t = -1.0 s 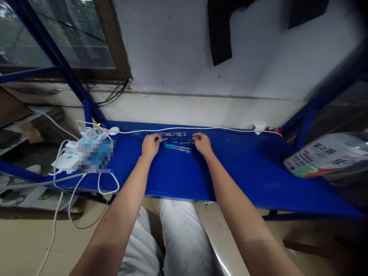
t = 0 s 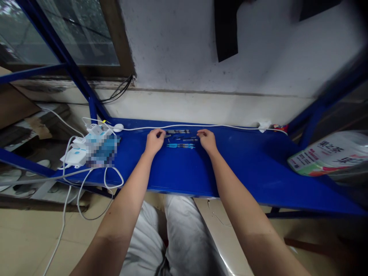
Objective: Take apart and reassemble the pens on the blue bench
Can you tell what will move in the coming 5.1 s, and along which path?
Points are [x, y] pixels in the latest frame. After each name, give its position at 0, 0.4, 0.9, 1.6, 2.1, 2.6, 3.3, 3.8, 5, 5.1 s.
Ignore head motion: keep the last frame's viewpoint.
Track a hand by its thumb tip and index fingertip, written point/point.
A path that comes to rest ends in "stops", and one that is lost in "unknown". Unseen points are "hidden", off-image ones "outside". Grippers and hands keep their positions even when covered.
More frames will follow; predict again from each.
grey pen: [167, 137] [165, 137] [174, 135] [179, 130] [182, 131] [180, 135] [179, 135] [179, 137] stops
left hand: [165, 134]/[167, 135] [160, 136]/[164, 134] [175, 136]/[175, 138] [181, 128]/[181, 127] [183, 130]/[183, 131] [179, 135]/[182, 136] [179, 135]/[183, 134] [179, 138]/[183, 138] stops
right hand: [199, 134]/[197, 132] [200, 136]/[197, 132] [194, 133]/[189, 134] [185, 132]/[184, 130] [187, 132]/[185, 131] [190, 136]/[187, 135] [187, 135]/[185, 135] [196, 132]/[193, 134] [197, 135]/[193, 137] [197, 135]/[193, 137]

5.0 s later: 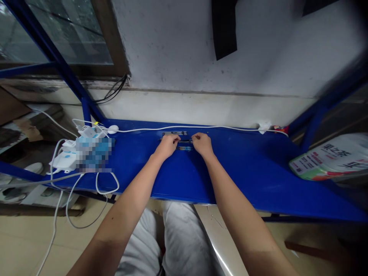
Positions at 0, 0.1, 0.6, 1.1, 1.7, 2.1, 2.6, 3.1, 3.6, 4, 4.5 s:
grey pen: [177, 141] [176, 140] [162, 139] [164, 139] [170, 139] [171, 138] [160, 135] [162, 133] [164, 132] [160, 131] [156, 132]
left hand: [176, 141]/[182, 141] [176, 141]/[182, 141] [161, 139]/[168, 141] [166, 139]/[169, 141] [170, 139]/[173, 140] [172, 138]/[175, 137] [165, 137]/[163, 136] [168, 131]/[167, 131] [171, 131]/[168, 132] [163, 128]/[160, 129] [157, 130]/[154, 130]

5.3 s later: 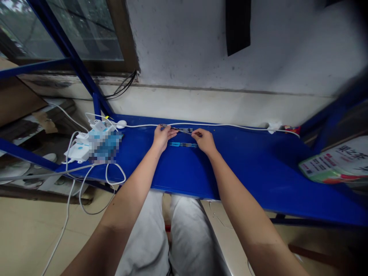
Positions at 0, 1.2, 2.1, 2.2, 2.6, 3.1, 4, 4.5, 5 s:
grey pen: [168, 128] [158, 130] [160, 131] [159, 131] [160, 130] [165, 128] [179, 127] stops
left hand: [171, 125]/[168, 126] [156, 125]/[153, 126] [158, 128]/[155, 128] [158, 128]/[154, 128] [159, 126]/[154, 127] [167, 124]/[161, 127] [180, 123]/[178, 123] stops
right hand: [193, 135]/[191, 135] [193, 135]/[191, 135] [189, 136]/[184, 136] [189, 136]/[184, 136] [190, 134]/[186, 135] [189, 134]/[186, 134] [186, 131]/[186, 132] [186, 133]/[185, 134] [186, 134]/[186, 134]

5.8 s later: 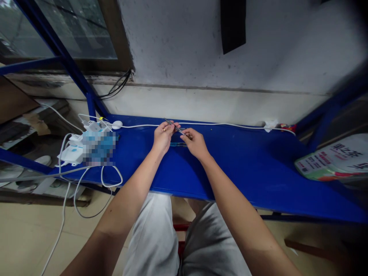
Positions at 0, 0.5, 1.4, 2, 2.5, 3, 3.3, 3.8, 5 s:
grey pen: [177, 128] [177, 129] [178, 129] [176, 130] [181, 129] [182, 129] [182, 129] [182, 129] [181, 148]
left hand: [176, 123]/[173, 122] [177, 124]/[175, 123] [178, 125]/[176, 123] [178, 124]/[176, 125] [158, 116]/[181, 122] [158, 117]/[181, 123] [158, 118]/[181, 123] [159, 117]/[181, 123] [176, 150]/[174, 146]
right hand: [181, 135]/[181, 135] [182, 131]/[181, 138] [182, 130]/[181, 136] [199, 123]/[190, 122] [203, 124]/[197, 127] [201, 125]/[199, 125] [202, 125]/[199, 125] [201, 125]/[198, 126] [190, 150]/[188, 147]

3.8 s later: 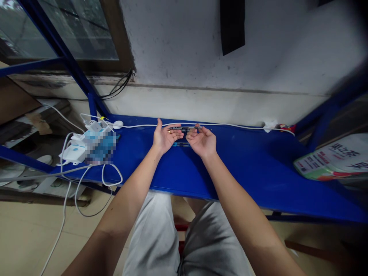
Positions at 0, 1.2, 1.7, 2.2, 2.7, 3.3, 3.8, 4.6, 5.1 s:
grey pen: [182, 128] [181, 147] [179, 148] stops
grey pen with dark grip: hidden [178, 130] [178, 130] [179, 130] [174, 130] [173, 129] stops
left hand: [160, 117]/[181, 123] [176, 149]/[174, 146] [174, 139]/[173, 136] [170, 135]/[168, 131] [168, 123]/[166, 127] [174, 127]/[172, 127] [174, 125]/[172, 127] [174, 126]/[171, 129] [176, 129]/[172, 125]
right hand: [201, 125]/[198, 126] [190, 150]/[188, 147] [189, 139]/[192, 138] [188, 136]/[189, 130] [183, 135]/[183, 138] [181, 133]/[183, 140] [180, 134]/[181, 140] stops

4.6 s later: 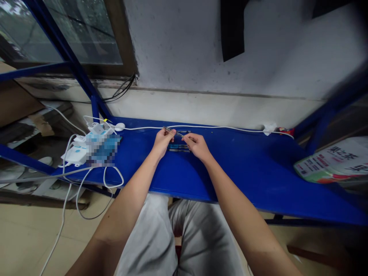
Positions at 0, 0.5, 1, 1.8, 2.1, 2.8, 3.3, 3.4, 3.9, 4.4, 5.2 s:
grey pen with dark grip: [174, 133] [173, 132] [166, 130] [165, 133] [164, 133] [166, 131] [164, 130] [167, 131] [170, 135] [165, 134] [168, 136]
pen refill with dark tip: hidden [184, 136] [185, 133] [192, 140] [191, 140] [186, 140] stops
left hand: [176, 128]/[172, 131] [178, 131]/[174, 127] [167, 124]/[163, 128] [170, 130]/[165, 132] [169, 129]/[166, 132] [171, 127]/[168, 130] [169, 125]/[166, 127] [172, 127]/[169, 127] [175, 135]/[174, 135] [168, 134]/[166, 134] [164, 132]/[167, 135]
right hand: [183, 137]/[182, 141] [183, 137]/[182, 140] [189, 136]/[188, 136] [193, 141]/[189, 142] [191, 142]/[187, 140] [187, 139]/[185, 136] [191, 135]/[189, 136] [191, 135]/[188, 136] [200, 137]/[195, 136] [193, 138]/[190, 137] [199, 134]/[194, 133]

